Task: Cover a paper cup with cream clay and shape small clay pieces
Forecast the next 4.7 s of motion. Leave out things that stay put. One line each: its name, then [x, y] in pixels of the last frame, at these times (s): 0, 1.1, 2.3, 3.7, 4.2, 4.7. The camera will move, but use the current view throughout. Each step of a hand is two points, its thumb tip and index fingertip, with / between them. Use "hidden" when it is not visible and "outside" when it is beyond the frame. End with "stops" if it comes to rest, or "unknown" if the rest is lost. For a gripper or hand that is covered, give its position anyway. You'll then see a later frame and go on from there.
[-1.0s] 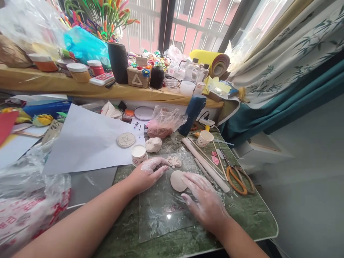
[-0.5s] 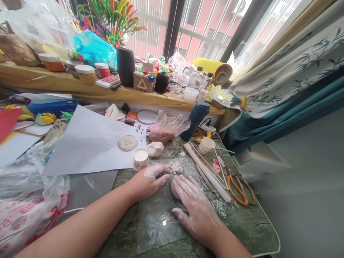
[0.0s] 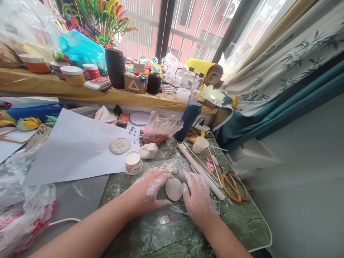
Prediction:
left hand: [167, 206]/[172, 179] [175, 196]/[178, 174] [168, 189]/[170, 180] [167, 187]/[169, 182] [169, 191]/[171, 185] [169, 189]/[172, 184]
right hand: [185, 185]/[182, 172] [178, 184]/[178, 174] [172, 191]/[169, 188] [171, 191]/[169, 189] [169, 191]/[172, 195] [171, 190]/[172, 193]

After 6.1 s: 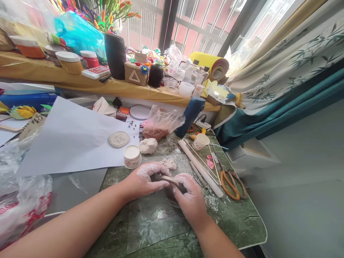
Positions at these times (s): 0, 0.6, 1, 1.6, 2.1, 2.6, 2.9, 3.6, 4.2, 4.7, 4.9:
right hand: [172, 184]/[170, 185] [168, 183]/[167, 185] [168, 184]/[167, 181] [168, 183]/[167, 182] [169, 184]/[168, 185] [167, 184]/[169, 187] [170, 184]/[170, 185] [171, 183]/[169, 182] [175, 183]/[172, 179] [172, 186]/[173, 176] [171, 184]/[170, 185]

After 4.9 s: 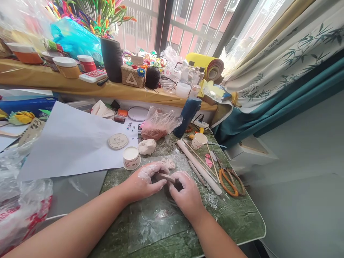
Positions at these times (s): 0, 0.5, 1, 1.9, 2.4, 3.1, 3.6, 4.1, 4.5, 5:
right hand: [170, 183]/[169, 184] [169, 183]/[169, 180] [170, 182]/[168, 182] [169, 185]/[167, 179] [171, 185]/[168, 180] [168, 186]/[167, 176] stops

